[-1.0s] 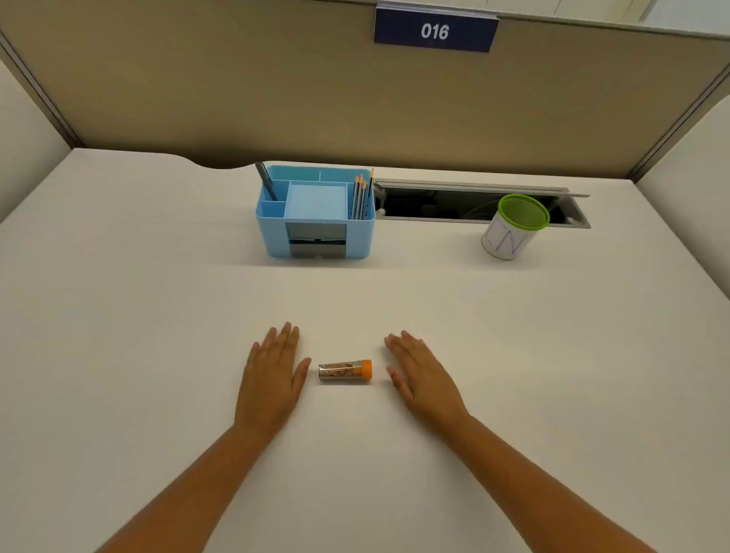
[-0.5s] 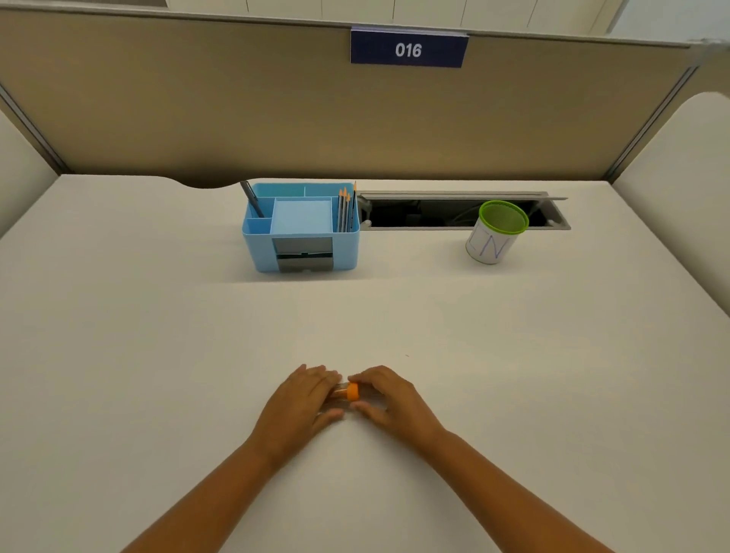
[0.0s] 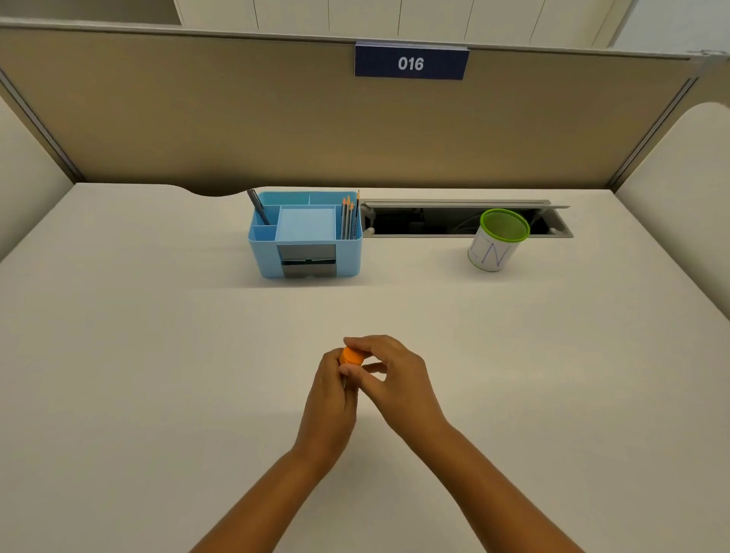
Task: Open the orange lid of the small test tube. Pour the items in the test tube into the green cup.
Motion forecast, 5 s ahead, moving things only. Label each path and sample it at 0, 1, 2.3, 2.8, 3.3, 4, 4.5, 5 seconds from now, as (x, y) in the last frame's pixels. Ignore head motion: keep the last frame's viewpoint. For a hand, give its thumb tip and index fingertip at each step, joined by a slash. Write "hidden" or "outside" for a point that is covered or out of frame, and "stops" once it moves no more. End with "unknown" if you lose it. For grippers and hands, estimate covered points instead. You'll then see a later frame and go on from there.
small clear test tube: (349, 372) (350, 383) (405, 321) (530, 214) (521, 213) (520, 202) (518, 193) (375, 307)
orange test tube lid: (352, 357) (353, 370) (424, 360) hidden hidden hidden hidden (396, 341)
left hand: (359, 367)/(365, 353) (361, 381)/(372, 365) (379, 359)/(359, 323) (345, 382)/(337, 369) (344, 382)/(337, 366) (345, 382)/(339, 366) (344, 380)/(338, 367) (350, 349)/(336, 324)
right hand: (342, 364)/(342, 337) (340, 376)/(343, 351) (417, 329)/(396, 323) (549, 224)/(546, 222) (541, 211)/(533, 204) (534, 205)/(534, 189) (539, 191)/(538, 175) (394, 319)/(387, 311)

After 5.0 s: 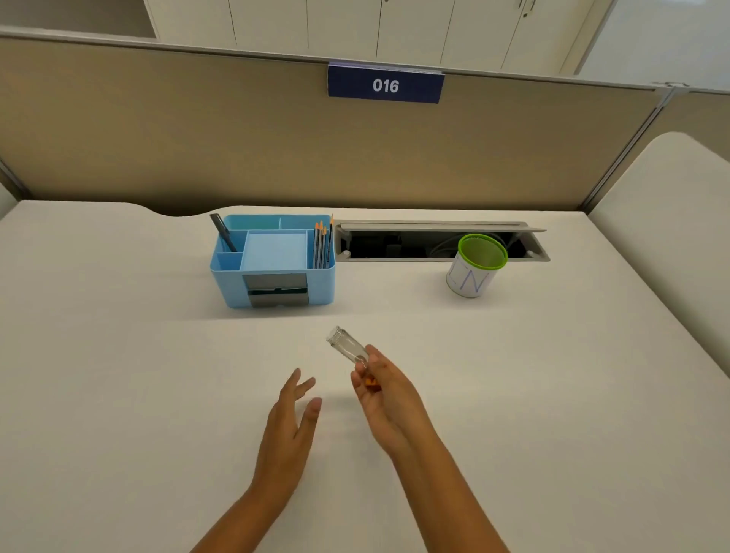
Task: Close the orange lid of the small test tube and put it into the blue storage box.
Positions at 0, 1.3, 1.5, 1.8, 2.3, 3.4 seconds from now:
small clear test tube: (348, 345) (319, 433) (322, 431) (329, 428) (328, 420) (298, 361)
orange test tube lid: (371, 381) (343, 426) (346, 427) (350, 423) (350, 420) (327, 364)
left hand: (318, 397)/(304, 365) (334, 442)/(331, 404) (338, 445)/(333, 407) (343, 438)/(342, 400) (345, 432)/(344, 398) (277, 406)/(249, 363)
right hand: (368, 359)/(361, 349) (328, 433)/(341, 408) (330, 436)/(344, 412) (330, 436)/(346, 411) (355, 406)/(352, 399) (324, 370)/(329, 355)

